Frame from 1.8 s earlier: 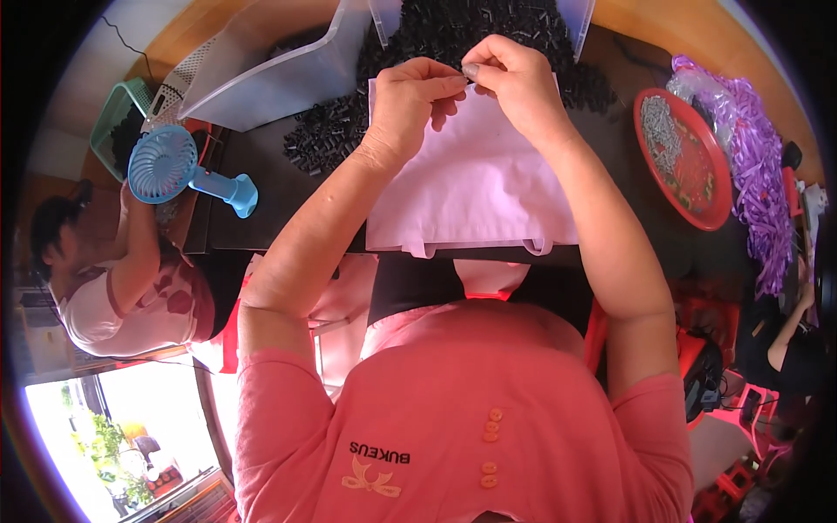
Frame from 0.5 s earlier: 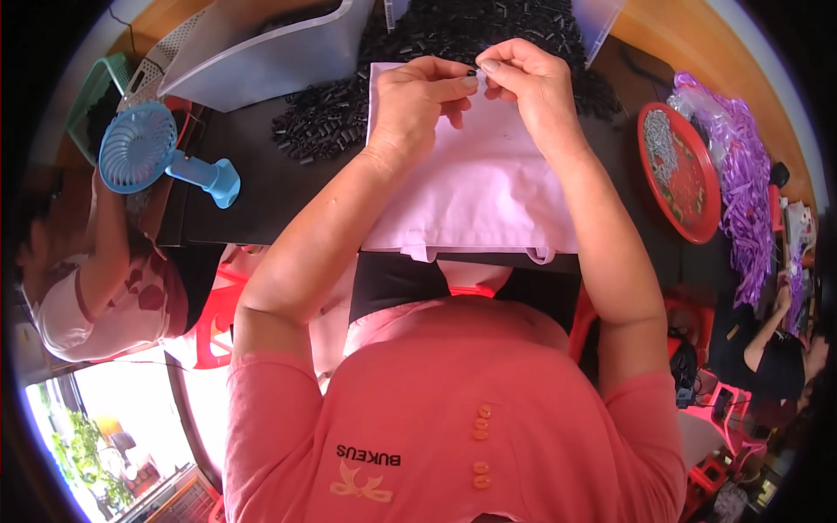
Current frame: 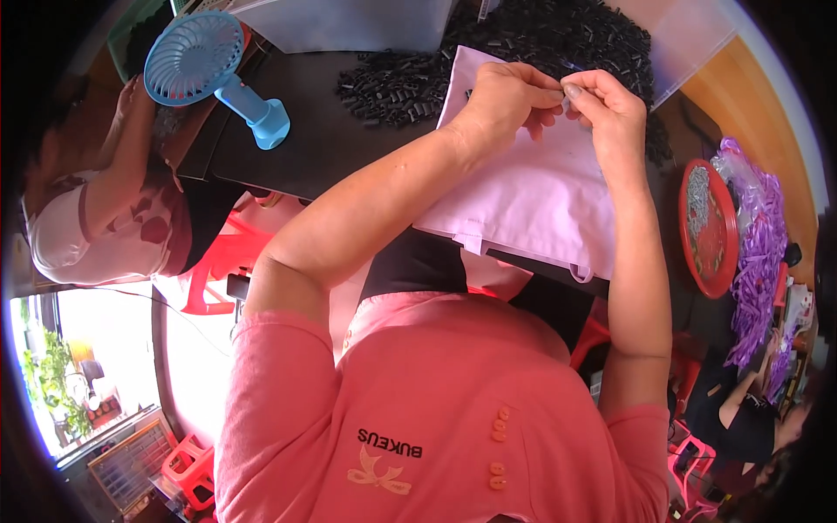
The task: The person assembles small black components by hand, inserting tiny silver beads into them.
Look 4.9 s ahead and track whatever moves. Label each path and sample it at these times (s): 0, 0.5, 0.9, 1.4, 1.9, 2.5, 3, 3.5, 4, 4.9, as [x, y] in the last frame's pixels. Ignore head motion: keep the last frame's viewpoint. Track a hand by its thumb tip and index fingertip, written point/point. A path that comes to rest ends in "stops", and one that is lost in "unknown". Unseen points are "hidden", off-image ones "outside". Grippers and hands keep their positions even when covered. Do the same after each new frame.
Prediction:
handful of black plastic components: hidden hidden hidden hidden [585, 20] [575, 26] [558, 40] [546, 90] [526, 117] [526, 117]
left hand: [557, 92]/[557, 93] [551, 82]/[558, 88] [562, 104]/[562, 108] [540, 105]/[537, 97] [536, 103]/[534, 94] [535, 103]/[535, 97] [532, 99]/[530, 96] [524, 91]/[526, 86] [518, 65]/[516, 63] [518, 36]/[517, 41]
right hand: [569, 87]/[564, 86] [567, 91]/[561, 81] [576, 102]/[568, 95] [587, 68]/[589, 61] [591, 15]/[626, 19] [564, 27]/[576, 6] [539, 36]/[530, 20] [530, 6]/[533, 31] outside/[539, 9] [531, 105]/[524, 85]

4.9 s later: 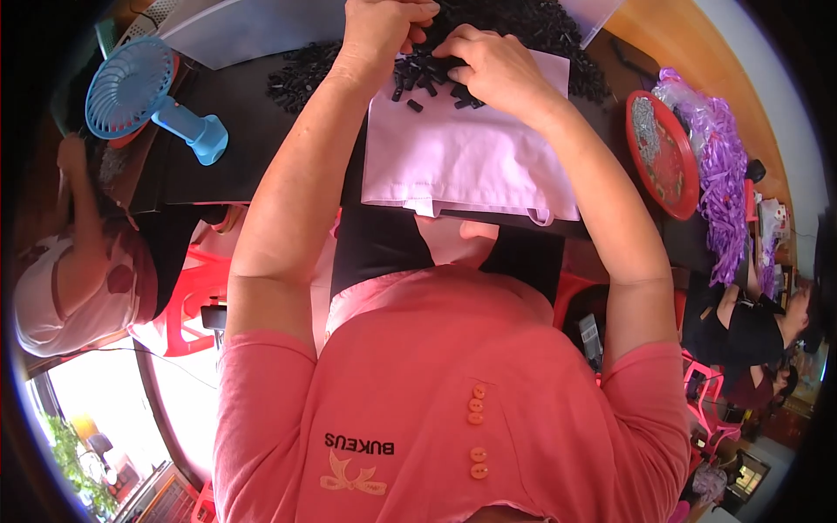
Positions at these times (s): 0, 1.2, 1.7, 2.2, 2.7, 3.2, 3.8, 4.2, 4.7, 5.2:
small black plastic component: hidden hidden hidden hidden [472, 45] [488, 47] [489, 52] [489, 55] [486, 48] [494, 48]
left hand: [430, 5]/[431, 10] [448, 21]/[445, 27] [448, 26]/[445, 31] [447, 21]/[445, 25] [464, 42]/[465, 41] [483, 54]/[484, 51] [485, 60]/[484, 60] [488, 63]/[485, 64] [482, 51]/[480, 54] [481, 46]/[485, 53]
right hand: [456, 69]/[446, 51] [479, 92]/[465, 88] [483, 92]/[472, 89] [467, 91]/[459, 87] [480, 58]/[483, 52] [502, 44]/[495, 37] [495, 47]/[491, 38] [494, 53]/[494, 47] [489, 56]/[486, 39] [484, 61]/[494, 40]

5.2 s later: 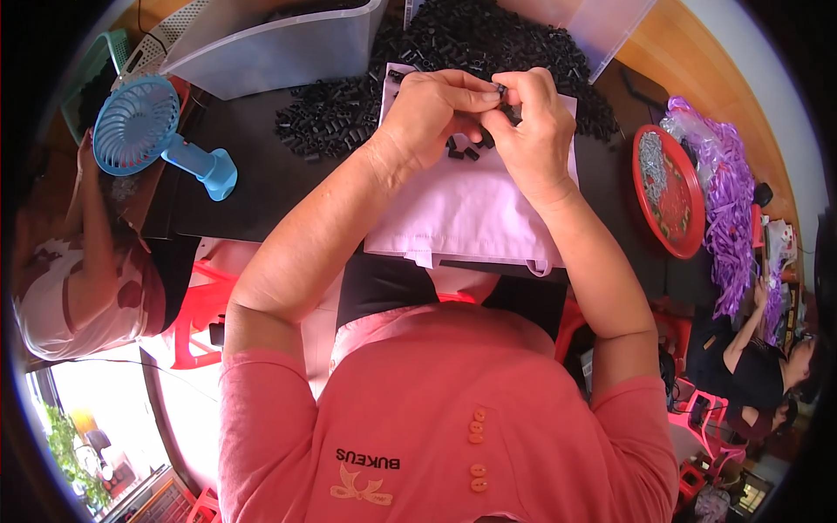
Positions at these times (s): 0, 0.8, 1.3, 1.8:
left hand: [489, 90]/[493, 96] [455, 43]/[459, 48] [477, 62]/[482, 47] [501, 130]/[505, 119]
right hand: [492, 105]/[502, 84] [505, 97]/[510, 79] [540, 111]/[532, 102] [550, 125]/[545, 114]

